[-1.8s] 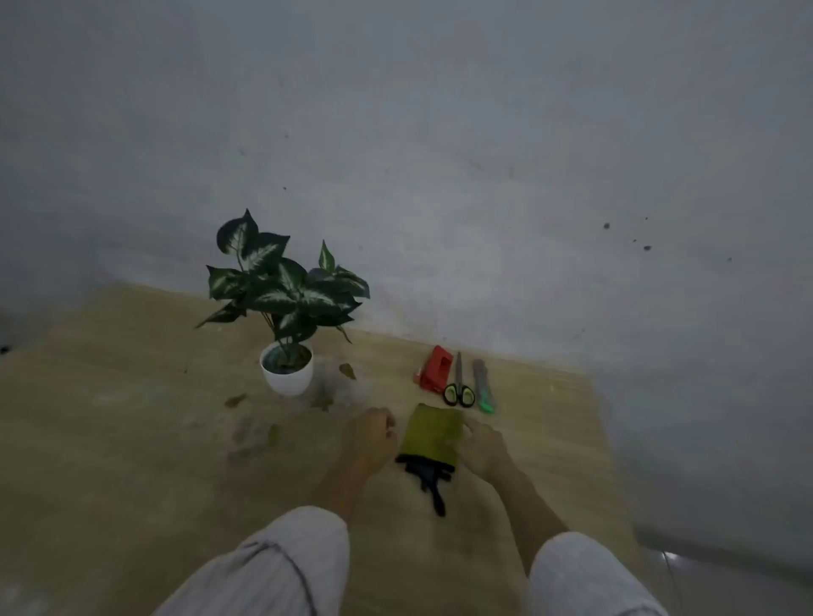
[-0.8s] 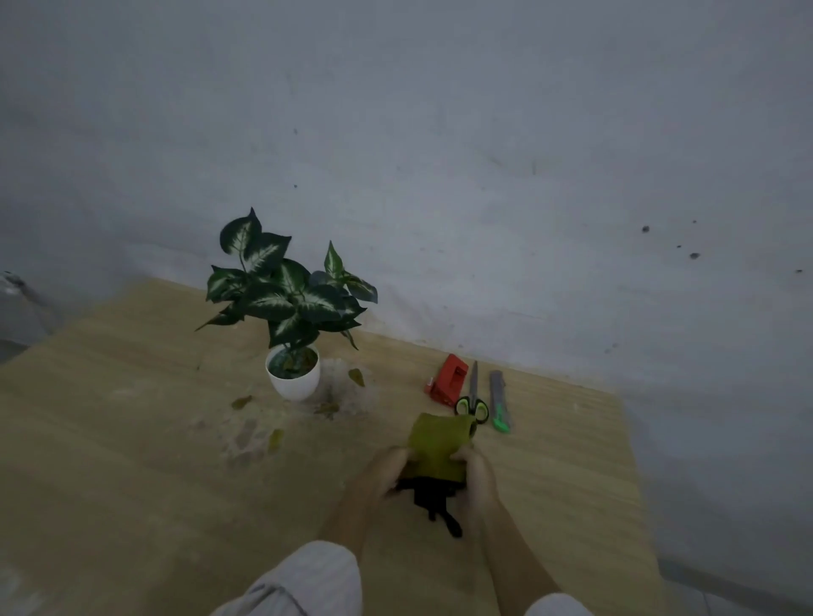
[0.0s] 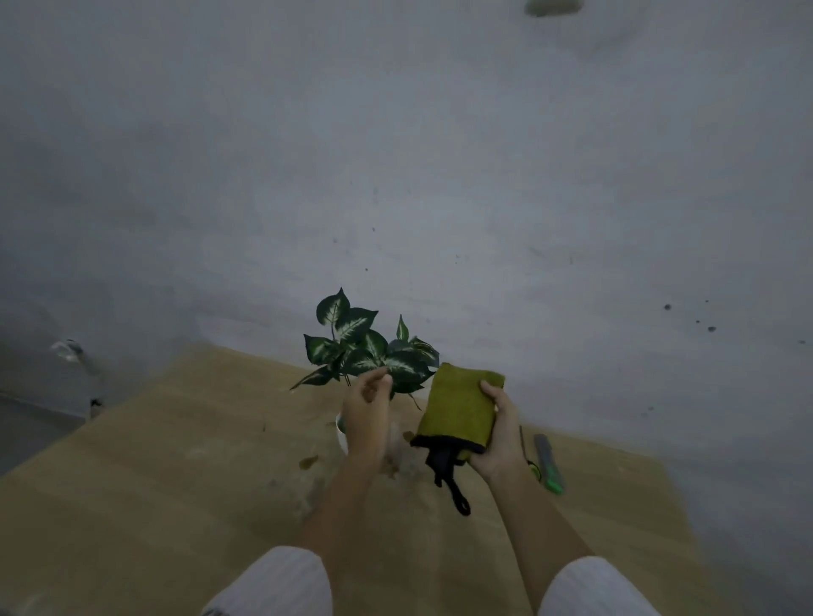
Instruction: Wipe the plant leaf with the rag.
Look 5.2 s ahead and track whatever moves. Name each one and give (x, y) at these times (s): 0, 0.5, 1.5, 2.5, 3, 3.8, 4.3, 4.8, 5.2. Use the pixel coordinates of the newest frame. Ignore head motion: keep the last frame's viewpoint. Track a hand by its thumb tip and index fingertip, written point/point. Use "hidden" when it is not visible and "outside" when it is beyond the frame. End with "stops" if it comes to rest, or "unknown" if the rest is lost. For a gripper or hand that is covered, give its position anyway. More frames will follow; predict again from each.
yellow-green rag with black trim: (457, 415) (415, 396) (376, 399) (341, 415) (354, 413) (353, 417) (351, 415) (362, 414) (404, 397)
left hand: (385, 377)/(387, 371) (354, 357)/(355, 362) (342, 367)/(357, 372) (325, 353)/(360, 368) (300, 338)/(365, 370) (301, 324)/(368, 362) (306, 330)/(369, 363) (317, 328)/(376, 360) (351, 358)/(356, 359)
right hand: (474, 383)/(455, 384) (425, 355)/(413, 364) (360, 364)/(366, 357) (324, 389)/(315, 379) (329, 390)/(324, 383) (337, 386)/(331, 374) (327, 393)/(322, 382) (339, 393)/(330, 382) (394, 365)/(392, 353)

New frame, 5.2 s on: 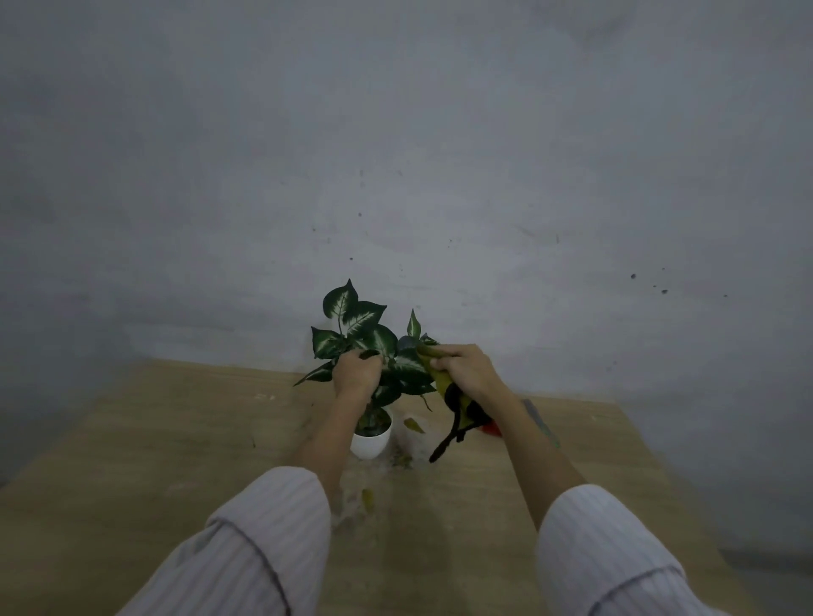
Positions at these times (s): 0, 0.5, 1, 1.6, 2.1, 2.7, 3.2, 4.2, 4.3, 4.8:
yellow-green rag with black trim: (452, 391) (474, 395) (477, 401) (448, 399) (459, 399) (456, 395) (453, 401) (451, 404) (442, 396) (456, 391)
left hand: (378, 358)/(378, 358) (431, 361)/(442, 369) (416, 356)/(429, 365) (413, 392)/(418, 378) (393, 376)/(412, 376) (398, 383)/(413, 382) (394, 379)/(413, 373) (394, 371)/(419, 365) (395, 367)/(415, 361) (408, 375)/(414, 367)
right hand: (435, 360)/(426, 347) (464, 361)/(452, 350) (454, 372)/(440, 361) (423, 370)/(406, 372) (431, 378)/(414, 379) (440, 367)/(418, 364) (436, 371)/(412, 370) (426, 392)/(403, 397) (428, 372)/(401, 371) (439, 372)/(413, 367)

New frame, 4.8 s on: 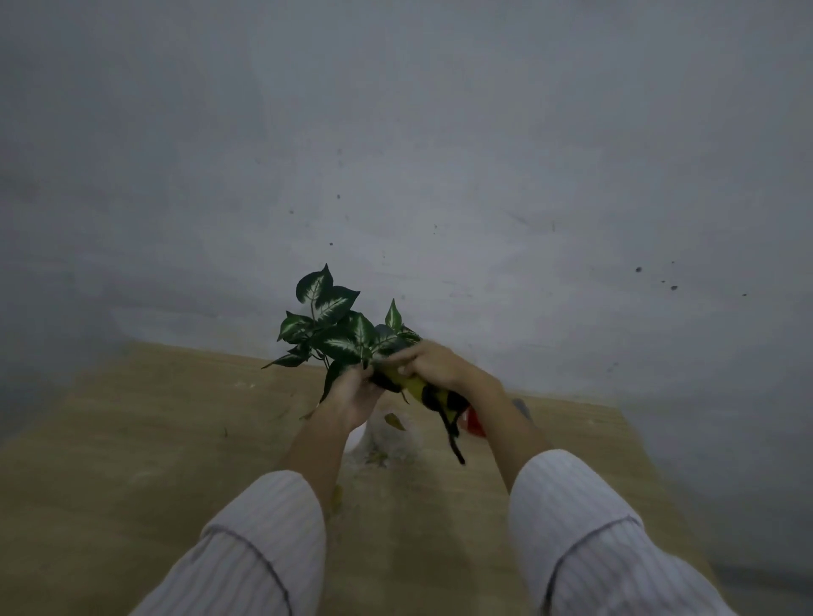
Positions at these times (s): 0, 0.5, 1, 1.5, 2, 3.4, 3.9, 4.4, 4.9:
yellow-green rag with black trim: (424, 390) (441, 413) (459, 433) (406, 449) (375, 453) (339, 405) (357, 426) (365, 420) (367, 416)
left hand: (376, 370)/(386, 361) (382, 374)/(392, 367) (380, 353)/(394, 371) (304, 381)/(323, 385) (351, 377)/(357, 377) (339, 351)/(367, 364) (340, 359)/(370, 364) (336, 356)/(365, 364) (330, 357)/(359, 368)
right hand: (406, 369)/(380, 361) (424, 397)/(407, 396) (443, 407)/(420, 403) (388, 416)/(367, 406) (360, 419)/(344, 402) (331, 394)/(323, 367) (348, 398)/(331, 389) stops

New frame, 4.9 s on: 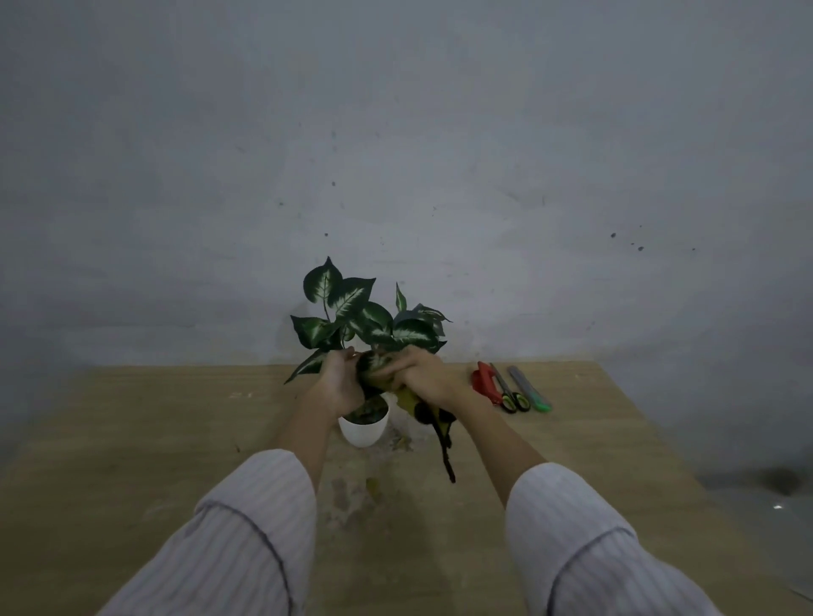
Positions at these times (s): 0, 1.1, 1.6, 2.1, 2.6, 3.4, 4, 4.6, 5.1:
yellow-green rag with black trim: (415, 403) (430, 426) (451, 434) (457, 437) (452, 426) (418, 424) (430, 428) (440, 436) (440, 439)
left hand: (358, 350)/(384, 357) (359, 332)/(385, 345) (370, 381)/(374, 362) (375, 414)/(379, 402) (391, 364)/(388, 371) (376, 386)/(389, 383) (377, 386)/(392, 381) (377, 394)/(396, 393) (381, 384)/(399, 380)
right hand: (396, 383)/(370, 379) (418, 400)/(392, 383) (437, 409)/(410, 390) (446, 409)/(422, 393) (439, 396)/(417, 383) (406, 396)/(381, 391) (416, 406)/(393, 405) (421, 418)/(399, 417) (428, 413)/(406, 408)

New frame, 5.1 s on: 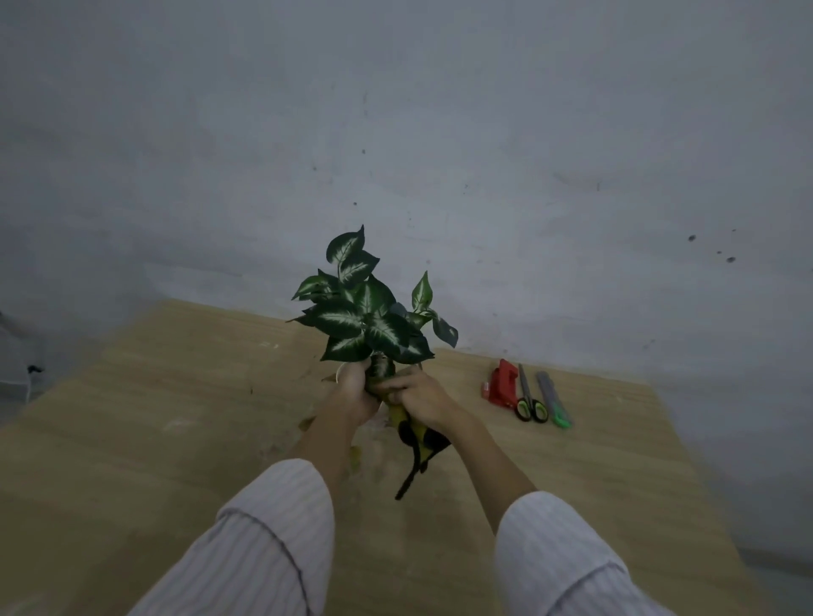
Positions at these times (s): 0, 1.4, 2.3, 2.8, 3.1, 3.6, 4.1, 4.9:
yellow-green rag with black trim: (410, 424) (395, 335) (395, 328) (404, 338) (400, 335) (387, 327) (386, 322) (398, 331)
left hand: (372, 358)/(392, 358) (361, 281)/(368, 268) (374, 274)/(380, 269) (384, 276)/(381, 277) (384, 271)/(381, 273) (376, 275)/(384, 288) (377, 278)/(383, 291) (379, 273)/(386, 276)
right hand: (401, 394)/(385, 386) (370, 300)/(380, 277) (382, 292)/(388, 270) (387, 300)/(389, 281) (384, 304)/(382, 287) (375, 318)/(369, 301) (379, 317)/(369, 305) (401, 318)/(391, 299)

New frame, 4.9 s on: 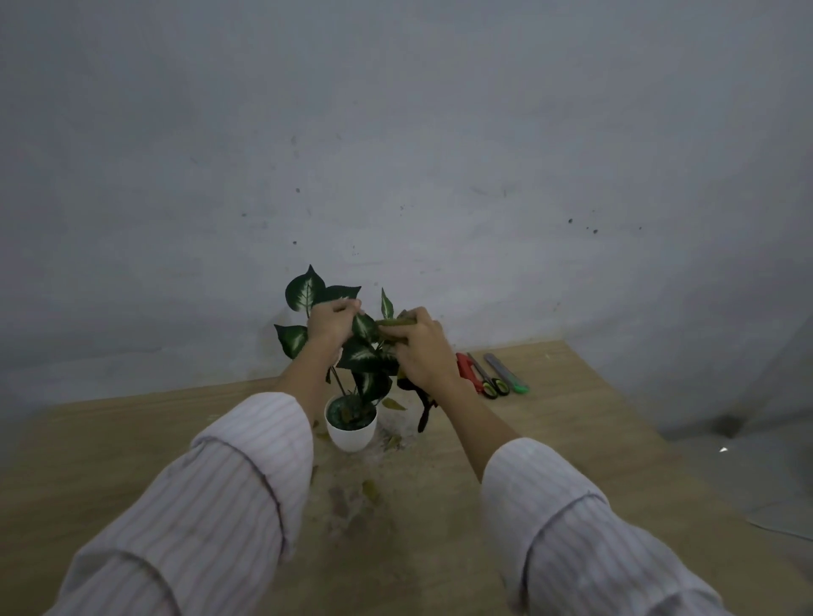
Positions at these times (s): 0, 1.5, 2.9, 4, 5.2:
yellow-green rag with black trim: (401, 353) (340, 370) (320, 376) (324, 350) (323, 374)
left hand: (359, 304)/(365, 306) (295, 331)/(296, 337) (273, 338)/(314, 338) (292, 345)/(305, 337) (280, 336)/(318, 342)
right hand: (402, 340)/(383, 327) (329, 326)/(321, 313) (315, 358)/(297, 351) (324, 350)/(304, 338) (315, 362)/(298, 355)

